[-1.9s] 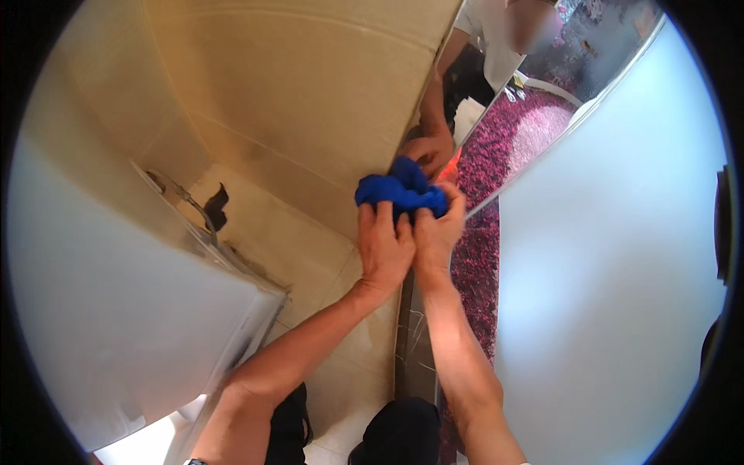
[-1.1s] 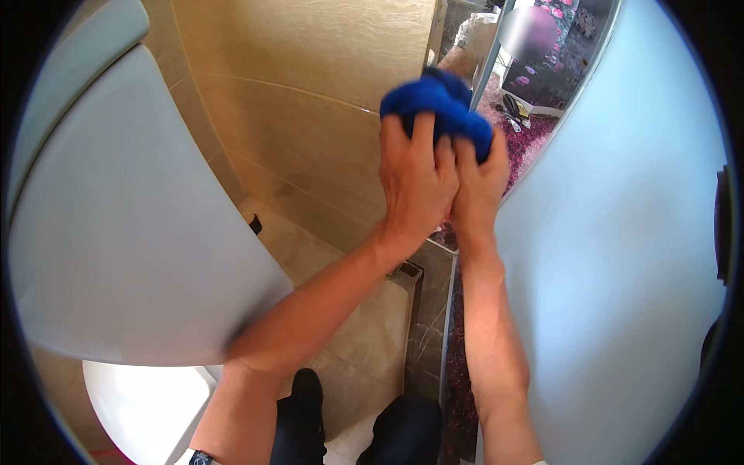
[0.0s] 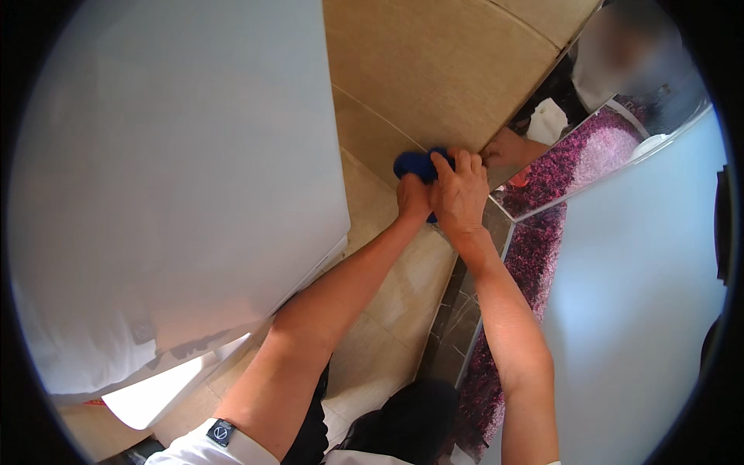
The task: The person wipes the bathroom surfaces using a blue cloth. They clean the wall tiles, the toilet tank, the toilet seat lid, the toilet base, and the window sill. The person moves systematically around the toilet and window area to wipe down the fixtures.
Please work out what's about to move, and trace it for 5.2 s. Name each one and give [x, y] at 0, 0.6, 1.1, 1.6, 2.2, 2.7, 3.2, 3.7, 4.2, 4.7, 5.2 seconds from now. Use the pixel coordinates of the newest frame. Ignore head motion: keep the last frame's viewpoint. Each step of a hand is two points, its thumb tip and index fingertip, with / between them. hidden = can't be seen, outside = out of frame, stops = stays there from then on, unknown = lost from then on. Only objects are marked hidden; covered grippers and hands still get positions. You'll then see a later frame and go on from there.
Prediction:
blue cleaning cloth: [423, 167] [496, 75] [564, 74] [562, 76] [531, 108] [544, 106] hidden hidden hidden hidden hidden
left hand: [443, 179]/[432, 171] [515, 110]/[496, 73] [579, 142]/[591, 98] [578, 112]/[585, 75] [554, 143]/[558, 110] [569, 140]/[568, 99] unknown
right hand: [442, 177]/[436, 157] [557, 115]/[561, 95] [580, 142]/[581, 140] [575, 137]/[593, 123] [553, 145]/[560, 133] [566, 136]/[574, 123] unknown

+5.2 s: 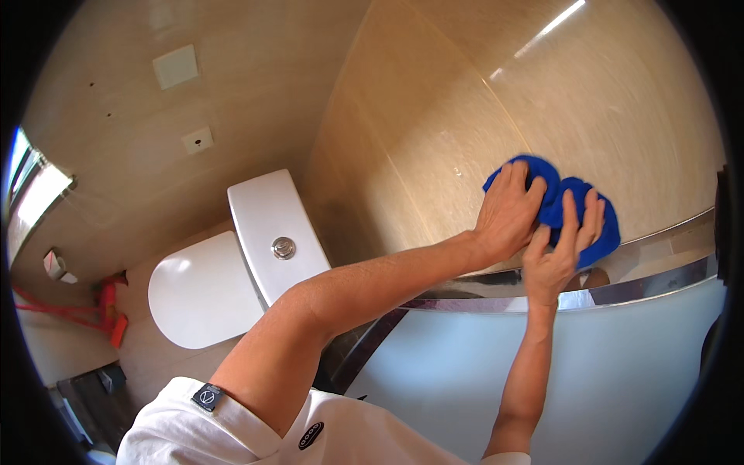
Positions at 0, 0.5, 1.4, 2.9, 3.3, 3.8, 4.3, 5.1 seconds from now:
blue cleaning cloth: [557, 203] [476, 232] [423, 230] [502, 130] [472, 81] [393, 99] [367, 55] [380, 198]
left hand: [537, 215]/[537, 191] [462, 249]/[459, 222] [415, 238]/[402, 217] [483, 157]/[484, 120] [465, 130]/[455, 92] [413, 141]/[398, 124] [397, 94]/[376, 81] [419, 228]/[412, 228]
right hand: [555, 223]/[571, 191] [467, 248]/[475, 228] [422, 243]/[421, 227] [502, 136]/[509, 109] [470, 78]/[466, 54] [390, 100]/[376, 77] [364, 47]/[359, 33] [377, 207]/[367, 199]

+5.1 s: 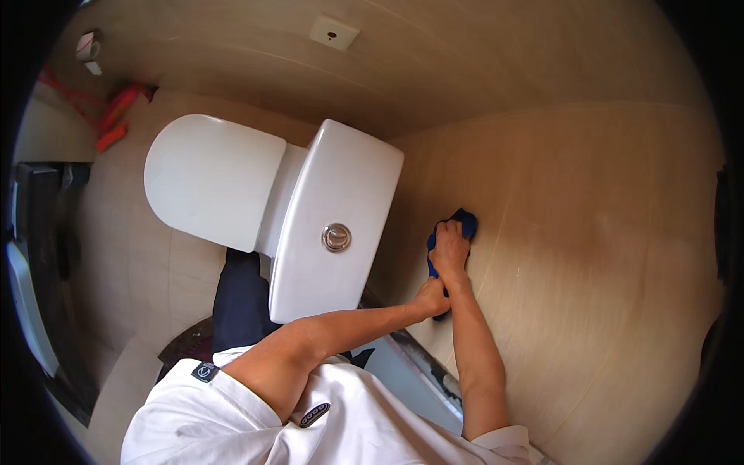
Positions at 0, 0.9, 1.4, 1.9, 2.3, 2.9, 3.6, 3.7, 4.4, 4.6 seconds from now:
blue cleaning cloth: [450, 242] [455, 238] [369, 202] [381, 158] [365, 223] [367, 154] [373, 181] [375, 202] [348, 290] [356, 287]
left hand: [458, 300]/[451, 291] [410, 251]/[422, 249] [342, 221]/[356, 195] [360, 159]/[373, 141] [339, 217]/[354, 205] [347, 150]/[359, 132] [346, 186]/[352, 182] [347, 205]/[354, 199] [319, 288]/[330, 286] [330, 290]/[338, 288]
right hand: [440, 245]/[439, 231] [472, 244]/[483, 241] [378, 213]/[402, 204] [395, 166]/[403, 163] [374, 234]/[384, 235] [384, 149]/[394, 138] [384, 189]/[396, 172] [380, 213]/[394, 196] [352, 302]/[372, 294] [357, 300]/[371, 292]

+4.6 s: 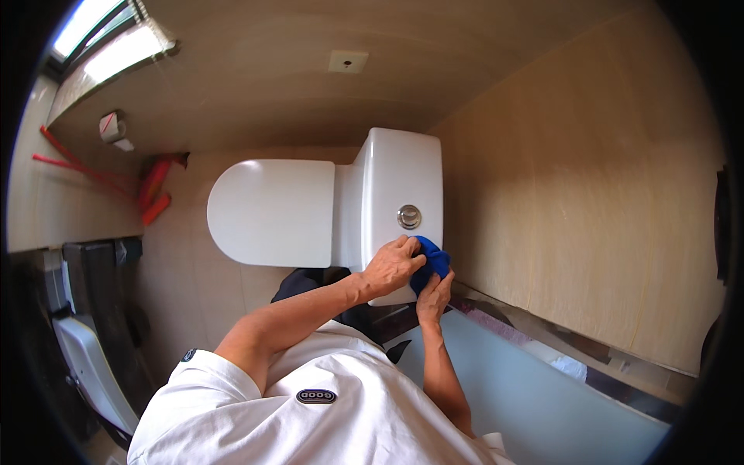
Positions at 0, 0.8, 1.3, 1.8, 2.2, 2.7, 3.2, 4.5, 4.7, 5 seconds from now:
blue cleaning cloth: [430, 260] [427, 268] [409, 286] [398, 287] [394, 294] [377, 302] [345, 277] [333, 195] [330, 221] [332, 180]
left hand: [410, 266]/[416, 262] [412, 283]/[416, 276] [392, 300]/[393, 290] [383, 303]/[384, 290] [377, 307]/[376, 293] [356, 306]/[361, 297] [327, 275]/[334, 273] [317, 209]/[325, 203] [313, 233]/[321, 227] [311, 201]/[320, 192]
right hand: [434, 273]/[443, 264] [435, 279]/[443, 269] [407, 294]/[408, 289] [403, 299]/[399, 287] [387, 307]/[383, 299] [358, 309]/[368, 311] [346, 285]/[354, 285] [342, 198]/[347, 195] [340, 221]/[344, 219] [338, 181]/[346, 174]

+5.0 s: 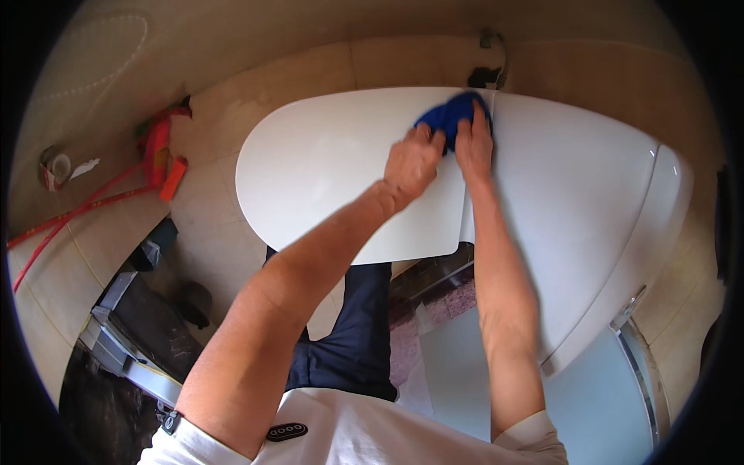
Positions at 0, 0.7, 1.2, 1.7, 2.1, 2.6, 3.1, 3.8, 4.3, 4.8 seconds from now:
blue cleaning cloth: [455, 116] [427, 184] [433, 149] [431, 231] [417, 135] [312, 130] [305, 130] [399, 204] [417, 225] [413, 226]
left hand: [423, 156]/[438, 140] [388, 207]/[399, 191] [380, 177]/[395, 156] [393, 243]/[405, 229] [350, 153]/[373, 126] [269, 179]/[263, 149] [265, 187]/[258, 156] [344, 237]/[354, 217] [364, 249]/[380, 235] [362, 247]/[377, 236]
right hand: [466, 119]/[472, 101] [429, 192]/[444, 170] [417, 175]/[434, 159] [413, 243]/[435, 236] [389, 137]/[423, 118] [281, 147]/[275, 116] [271, 151]/[261, 126] [370, 226]/[389, 209] [391, 241]/[409, 234] [392, 238]/[410, 232]

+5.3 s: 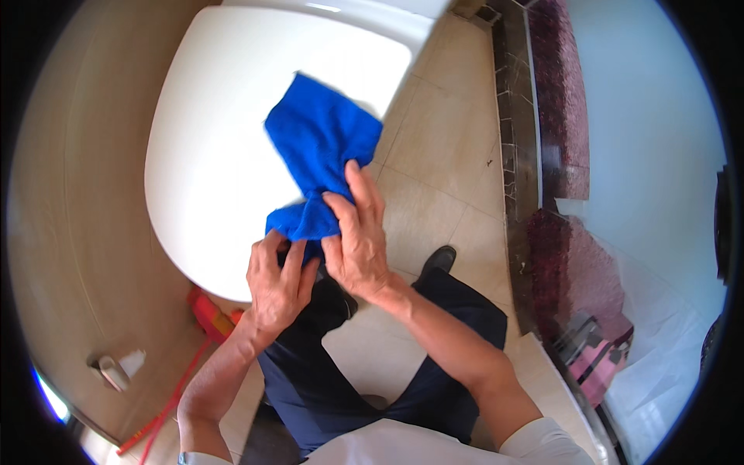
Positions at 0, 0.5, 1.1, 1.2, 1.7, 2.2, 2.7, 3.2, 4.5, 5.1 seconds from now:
blue cleaning cloth: [317, 163] [388, 62] [410, 66] [422, 44] [432, 13] [435, 19] [451, 6] outside outside [398, 57]
left hand: [308, 260]/[302, 233] [368, 101]/[372, 70] [376, 109]/[398, 94] [384, 87]/[405, 70] [395, 47]/[409, 37] [403, 48]/[413, 39] [394, 41]/[413, 33] [403, 33]/[425, 20] outside [404, 90]/[403, 82]
right hand: [328, 220]/[329, 187] [394, 75]/[421, 44] [403, 83]/[401, 59] [415, 59]/[412, 37] [431, 17]/outside [430, 20]/outside [434, 14]/outside outside outside [370, 70]/[376, 61]

